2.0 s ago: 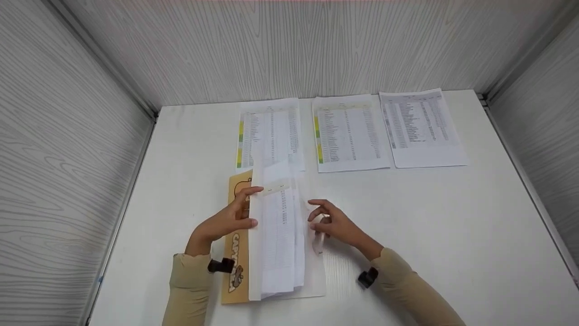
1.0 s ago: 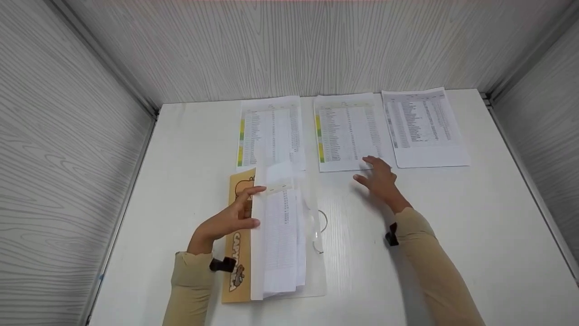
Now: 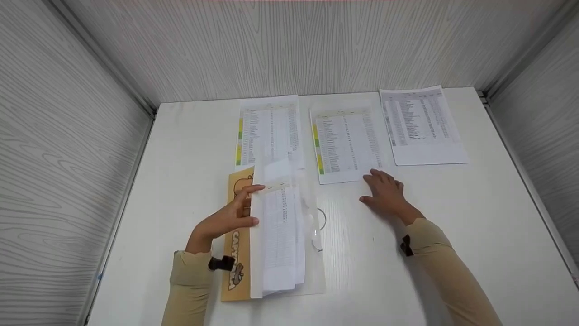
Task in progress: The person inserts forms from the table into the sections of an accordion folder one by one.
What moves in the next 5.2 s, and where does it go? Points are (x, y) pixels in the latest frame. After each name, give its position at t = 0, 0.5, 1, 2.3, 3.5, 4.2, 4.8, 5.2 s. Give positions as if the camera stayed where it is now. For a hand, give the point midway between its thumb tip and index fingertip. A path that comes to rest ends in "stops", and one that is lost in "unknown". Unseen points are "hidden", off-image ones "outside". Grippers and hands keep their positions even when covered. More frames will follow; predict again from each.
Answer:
form with yellow-green stripe: (348, 143) (348, 164) (351, 168) (351, 169) (355, 178) (357, 182) (368, 182) (381, 168)
right hand: (359, 183) (367, 206) (371, 188) (373, 182) (383, 180) (383, 177) (396, 180) (412, 173)

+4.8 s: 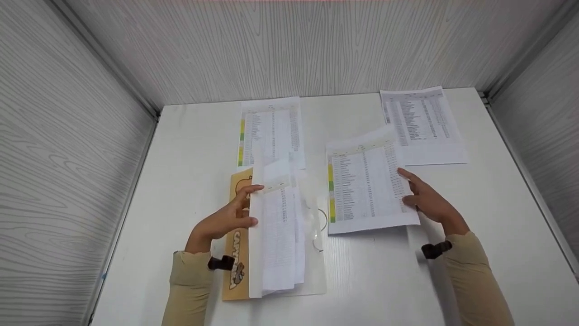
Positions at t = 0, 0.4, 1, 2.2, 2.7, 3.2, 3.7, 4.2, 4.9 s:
tan accordion folder with papers: (272, 233) (273, 233) (296, 215) stops
form with yellow-green stripe: (368, 182) (381, 167) (380, 165) (359, 205) (356, 212) (341, 215) (347, 215) (336, 215) (335, 218)
left hand: (258, 200) (257, 200) (283, 181) stops
right hand: (396, 180) (412, 173) (412, 173) (388, 207) (385, 212) (368, 216) (375, 212) (357, 212) (354, 203)

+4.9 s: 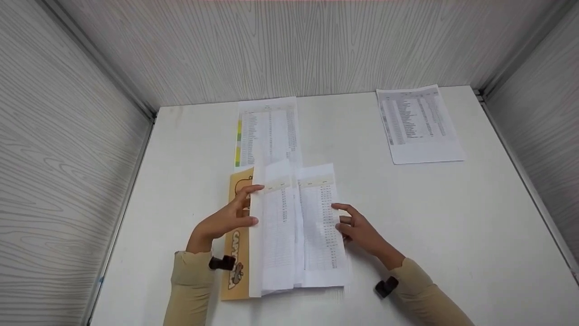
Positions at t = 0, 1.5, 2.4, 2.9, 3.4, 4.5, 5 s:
form with gray stripe: (419, 124) (419, 124) (419, 124) (419, 124) (419, 124) (420, 124) (409, 139)
right hand: (329, 211) (312, 216) (298, 215) (315, 203) (359, 174) (393, 165) (388, 187)

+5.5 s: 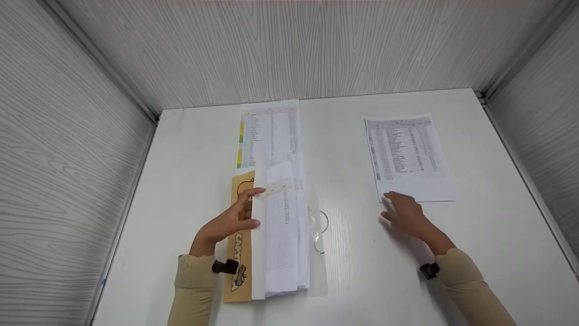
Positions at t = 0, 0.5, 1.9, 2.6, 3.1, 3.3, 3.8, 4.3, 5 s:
form with gray stripe: (408, 158) (408, 157) (396, 173) (397, 179) (391, 185) (386, 188) (386, 188) (391, 183) (401, 174)
right hand: (380, 198) (399, 178) (418, 172) (420, 177) (419, 186) (415, 186) (410, 188) (410, 184) (424, 171)

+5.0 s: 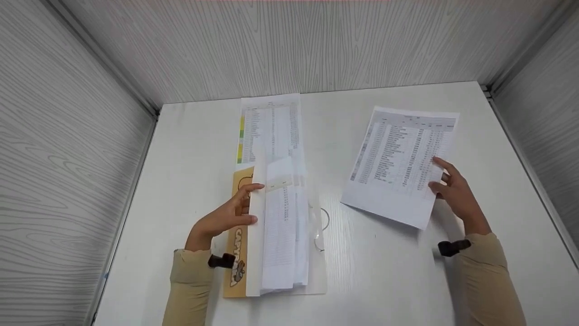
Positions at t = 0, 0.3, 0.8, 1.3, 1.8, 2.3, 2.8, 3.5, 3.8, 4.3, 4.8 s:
tan accordion folder with papers: (273, 230) (273, 230) (291, 203) stops
form with gray stripe: (402, 166) (388, 166) (387, 166) (370, 176) (359, 190) (345, 202) (345, 205) (333, 205) stops
left hand: (257, 199) (255, 197) (275, 170) (273, 169) (276, 170) stops
right hand: (426, 164) (417, 165) (419, 165) (399, 173) (389, 184) (373, 192) (373, 195) (345, 194) (345, 194) (337, 192) (334, 191)

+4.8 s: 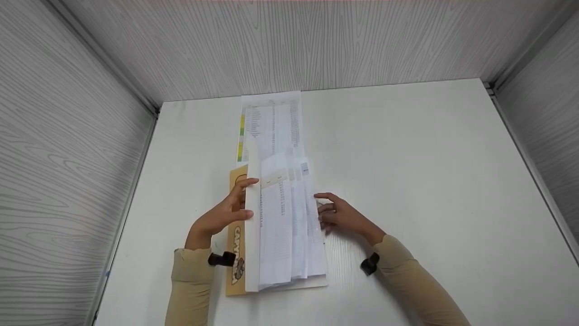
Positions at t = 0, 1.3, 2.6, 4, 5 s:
form with yellow-green stripe: (271, 128) (271, 128) (271, 128) (273, 127) (328, 134)
right hand: (313, 202) (317, 194) (304, 158) (301, 148) (360, 154)

